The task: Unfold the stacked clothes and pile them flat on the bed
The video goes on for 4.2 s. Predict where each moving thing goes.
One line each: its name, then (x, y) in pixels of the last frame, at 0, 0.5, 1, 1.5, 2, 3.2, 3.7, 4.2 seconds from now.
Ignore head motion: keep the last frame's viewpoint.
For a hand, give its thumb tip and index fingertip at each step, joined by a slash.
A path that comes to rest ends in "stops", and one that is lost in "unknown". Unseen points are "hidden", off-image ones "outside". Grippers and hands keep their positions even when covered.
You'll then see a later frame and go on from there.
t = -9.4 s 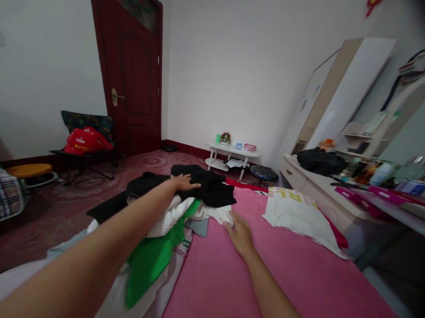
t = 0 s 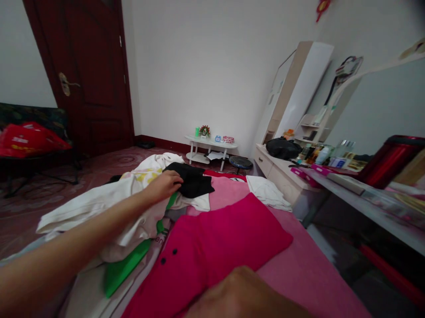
magenta buttoned top: (216, 243) (218, 248) (226, 291) (217, 287) (245, 214) hidden (237, 301) (224, 242)
left hand: (180, 187)/(184, 185) (202, 229)/(198, 220) outside (201, 273)/(189, 255) (162, 167)/(157, 161) unknown
right hand: outside (251, 222)/(252, 214) (248, 229)/(243, 218) (265, 223)/(264, 229) (363, 210)/(381, 210) unknown

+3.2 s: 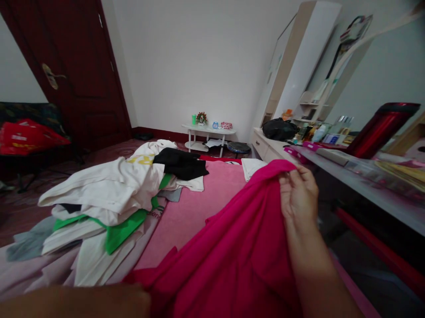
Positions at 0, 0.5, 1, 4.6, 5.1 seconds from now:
magenta buttoned top: hidden (222, 257) (211, 211) (133, 150) (133, 150)
plain white top: (252, 168) (252, 168) (252, 168) (211, 224) (258, 221)

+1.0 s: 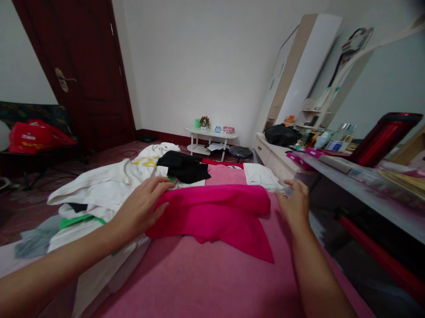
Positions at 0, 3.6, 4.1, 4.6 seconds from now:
magenta buttoned top: (212, 215) (141, 152) stops
plain white top: (262, 177) (212, 227) (259, 225) (215, 218)
left hand: (166, 201)/(174, 189) (198, 225)/(193, 214) (215, 277)/(230, 239) (191, 177)/(193, 166)
right hand: (276, 190)/(282, 181) (267, 179)/(278, 177) (292, 175)/(277, 170) (249, 182)/(257, 169)

